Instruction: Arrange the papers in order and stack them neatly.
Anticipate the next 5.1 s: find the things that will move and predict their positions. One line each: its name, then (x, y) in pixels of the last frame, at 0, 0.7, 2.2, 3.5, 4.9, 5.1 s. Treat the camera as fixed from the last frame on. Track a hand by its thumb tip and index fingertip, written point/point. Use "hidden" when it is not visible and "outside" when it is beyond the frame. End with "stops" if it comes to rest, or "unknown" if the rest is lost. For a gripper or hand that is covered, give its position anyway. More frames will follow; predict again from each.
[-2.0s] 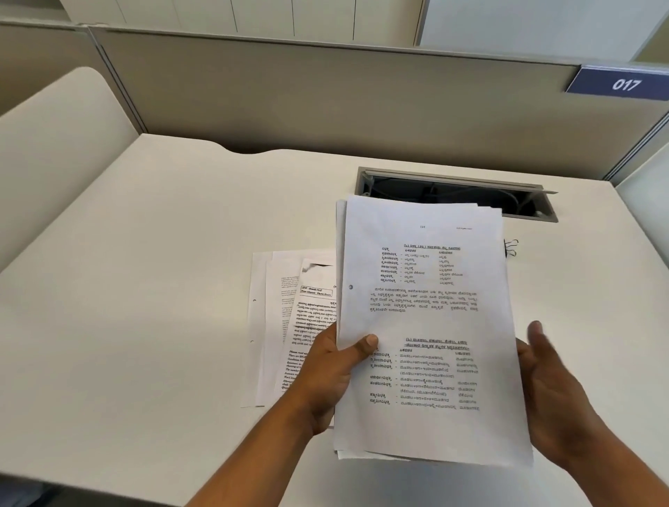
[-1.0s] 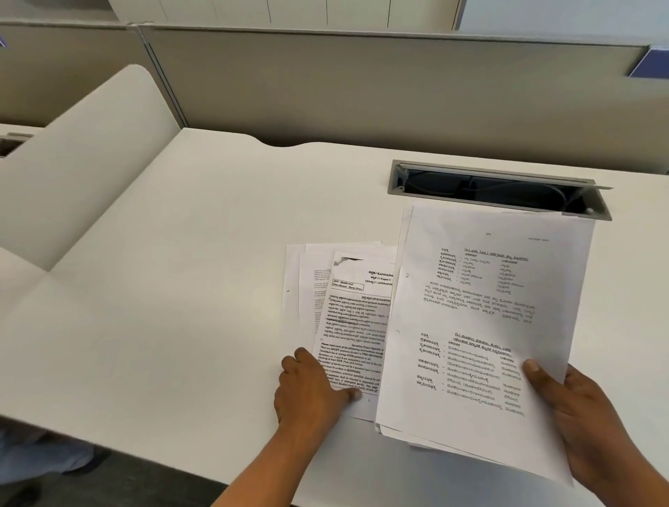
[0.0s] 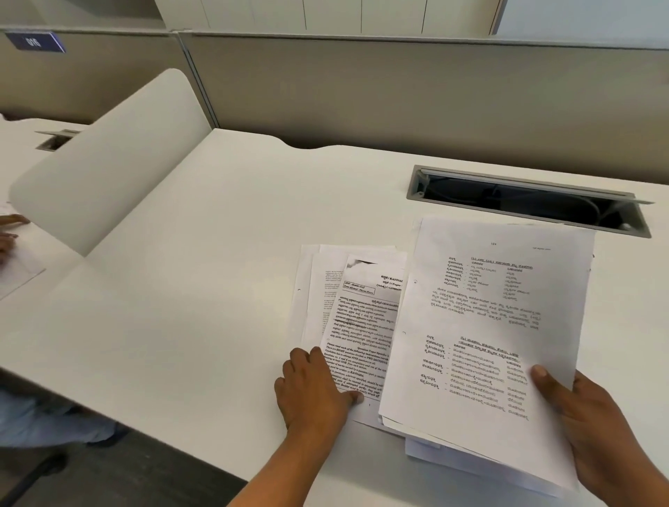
stack of printed papers: (489, 350) (526, 342) (487, 343) (499, 376) (508, 371) (512, 372)
Kannada exam cover sheet: (364, 332) (385, 304) (474, 346) (500, 381) (508, 376) (512, 378)
sheet with Kannada lists: (302, 301) (302, 301) (302, 301) (299, 315) (304, 306) (305, 306)
left hand: (364, 386)/(322, 355) (314, 330)/(327, 334) (405, 337)/(407, 328) (319, 361)/(281, 355) (329, 347)/(337, 350) (319, 348)/(325, 354)
right hand: (531, 368)/(516, 364) (567, 366)/(550, 363) (519, 385)/(509, 371) (559, 403)/(543, 394) (564, 404)/(551, 397) (572, 405)/(557, 398)

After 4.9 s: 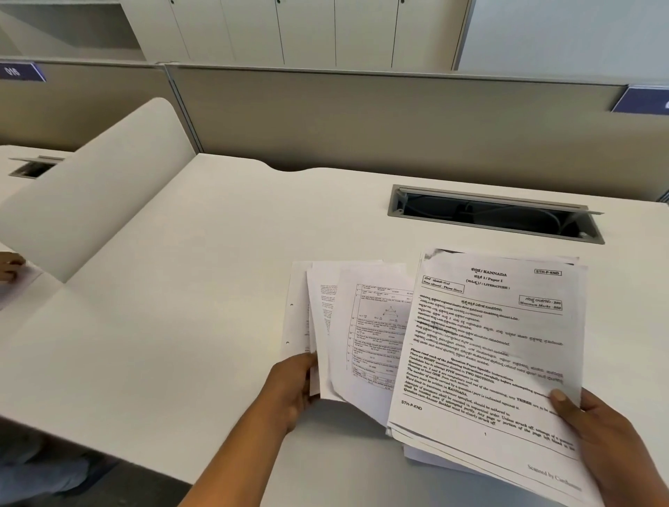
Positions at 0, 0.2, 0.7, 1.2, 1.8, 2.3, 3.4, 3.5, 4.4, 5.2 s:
stack of printed papers: (491, 368) (495, 369) (493, 370) (493, 382) (467, 354) (458, 347) (457, 350) (458, 353) (455, 365) (468, 363)
Kannada exam cover sheet: (491, 368) (495, 369) (493, 370) (504, 383) hidden hidden hidden hidden hidden hidden
sheet with Kannada lists: (298, 319) (298, 319) (270, 289) (390, 279) (470, 353) (463, 347) (458, 348) (458, 351) (453, 363) (469, 362)
left hand: (323, 358)/(331, 362) (313, 360)/(319, 367) (207, 319)/(210, 313) (298, 323)/(304, 318) (371, 349)/(379, 361) (393, 338)/(404, 341) (368, 329)/(368, 327) (349, 334)/(332, 330) (314, 374)/(285, 364) (299, 327)/(300, 338)
right hand: (543, 394)/(531, 389) (550, 394)/(536, 389) (548, 397)/(535, 391) (527, 390)/(514, 385) (511, 385)/(498, 367) (510, 376)/(494, 357) (508, 380)/(493, 366) (510, 382)/(495, 370) (508, 394)/(492, 378) (522, 396)/(506, 383)

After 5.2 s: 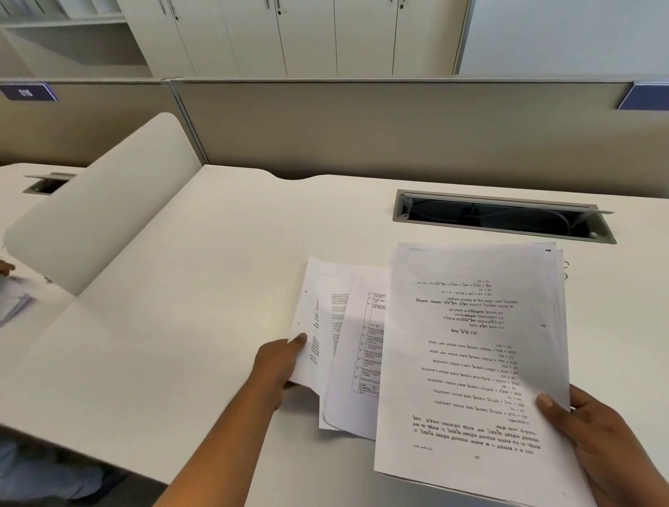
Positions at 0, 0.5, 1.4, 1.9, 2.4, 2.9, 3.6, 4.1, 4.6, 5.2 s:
stack of printed papers: (479, 371) (484, 368) (453, 461) (453, 358) (449, 351) (464, 303) (450, 326) (416, 343) (404, 340) (395, 338)
sheet with Kannada word tables: (311, 324) (266, 294) (500, 331) (445, 343) (445, 344) (470, 302) (458, 324) (426, 342) (412, 340) (401, 337)
textbook page with eye photos: hidden hidden hidden hidden hidden (535, 442) (535, 442) (535, 442) (527, 379) (523, 380)
left hand: (306, 336)/(307, 347) (229, 307)/(232, 295) (402, 319)/(417, 309) (374, 337)/(366, 330) (389, 336)/(392, 324) (417, 317)/(408, 289) (409, 299)/(407, 290) (381, 352)/(385, 348) (368, 350)/(373, 345) (360, 349)/(364, 343)
right hand: (536, 405)/(519, 391) (538, 404)/(522, 392) (497, 392)/(489, 396) (503, 383)/(486, 368) (530, 343)/(501, 348) (489, 326)/(488, 307) (504, 341)/(494, 340) (528, 376)/(515, 369) (508, 454)/(562, 445) (544, 435)/(546, 445)

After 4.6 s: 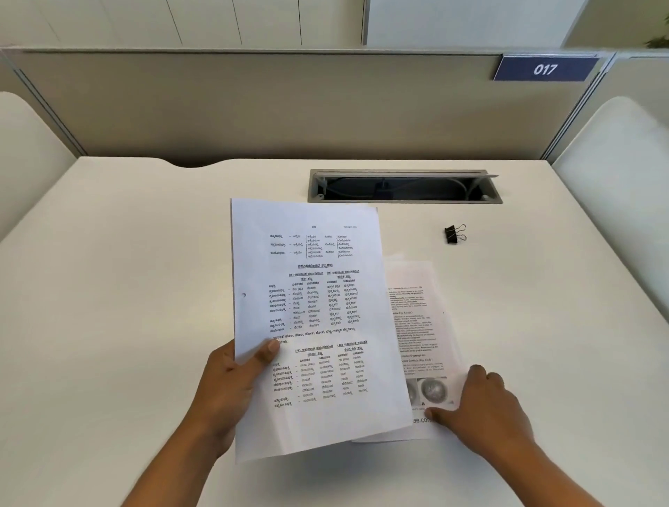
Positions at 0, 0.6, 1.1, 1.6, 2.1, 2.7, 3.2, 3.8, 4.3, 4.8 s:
stack of printed papers: (316, 326) (306, 326) (285, 322) (298, 327) (307, 336) (351, 325) (367, 319) (329, 311) (299, 322) (306, 325)
sheet with Kannada word tables: (316, 326) (306, 326) (285, 322) (298, 327) (285, 327) (277, 314) (284, 308) hidden hidden hidden
textbook page with eye photos: (420, 345) (414, 348) (452, 304) (465, 263) (348, 297) (352, 324) (348, 321) (319, 309) (293, 322) (299, 327)
left hand: (278, 344)/(284, 336) (271, 344)/(276, 337) (252, 339)/(258, 332) (262, 343)/(268, 335) (279, 327)/(293, 320) (278, 313)/(302, 312) (314, 325)/(320, 317) (279, 326)/(288, 319) (249, 336)/(263, 329) (255, 337)/(268, 331)
right hand: (424, 410)/(467, 390) (452, 385)/(453, 394) (518, 353)/(520, 367) (540, 339)/(533, 353) (437, 325)/(428, 335) (446, 309)/(438, 312) (415, 319)/(401, 314) (445, 309)/(431, 320) (440, 373)/(469, 366) (424, 395)/(467, 378)

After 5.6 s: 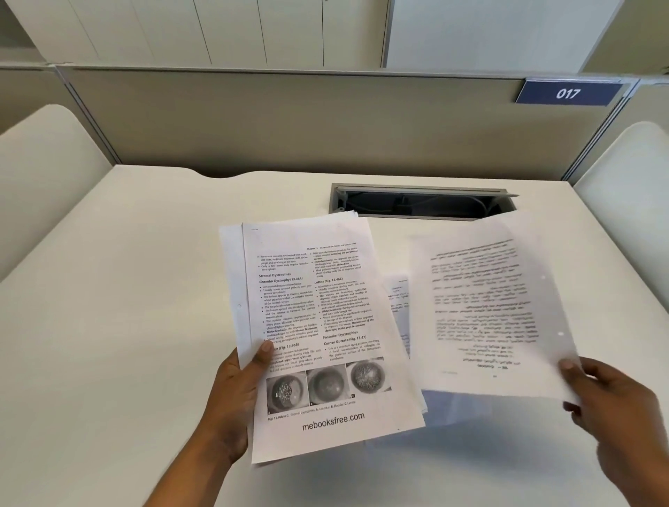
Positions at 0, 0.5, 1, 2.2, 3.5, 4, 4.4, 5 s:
stack of printed papers: (319, 335) (336, 340) (377, 355) (399, 314) (387, 309) (382, 317) (384, 325) (383, 336)
textbook page with eye photos: (326, 337) (331, 340) (384, 452) hidden hidden hidden hidden hidden
sheet with Kannada paragraphs: (489, 308) (451, 299) (401, 334) (396, 317) (385, 311) (379, 319) (380, 326) (381, 336)
left hand: (271, 344)/(283, 338) (286, 343)/(297, 335) (308, 329)/(324, 327) (359, 327)/(354, 306) (345, 339)/(343, 315) (343, 336)/(339, 318) (346, 340)/(340, 314) (339, 337)/(341, 325)
right hand: (560, 361)/(556, 370) (518, 359)/(509, 365) (462, 335)/(449, 327) (417, 338)/(418, 314) (411, 338)/(413, 328) (411, 351)/(404, 337) (411, 352)/(409, 333) (420, 340)/(411, 334)

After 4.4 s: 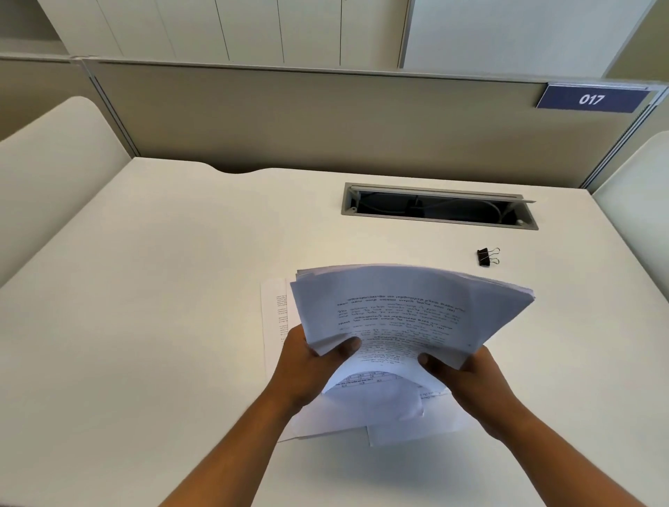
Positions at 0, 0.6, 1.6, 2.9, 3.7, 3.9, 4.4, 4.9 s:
stack of printed papers: (395, 326) (394, 337) (287, 361) (288, 350) (352, 341) (376, 348) (390, 344) (404, 350)
sheet with Kannada paragraphs: (395, 326) (394, 337) (287, 361) (288, 350) hidden hidden hidden hidden
math question sheet: (355, 406) (355, 406) (380, 340) (479, 292) (367, 330) (385, 339) (389, 336) (401, 344)
left hand: (356, 339)/(351, 313) (349, 336)/(351, 324) (257, 379)/(260, 357) (251, 349)/(254, 337) (303, 322)/(321, 316) (297, 314)/(328, 317) (334, 327)/(341, 319) (331, 325)/(348, 326)
right hand: (421, 354)/(420, 335) (431, 342)/(421, 336) (387, 397)/(421, 384) (510, 375)/(510, 389) (434, 384)/(439, 362) (450, 337)/(428, 339) (442, 339)/(427, 340) (454, 357)/(439, 354)

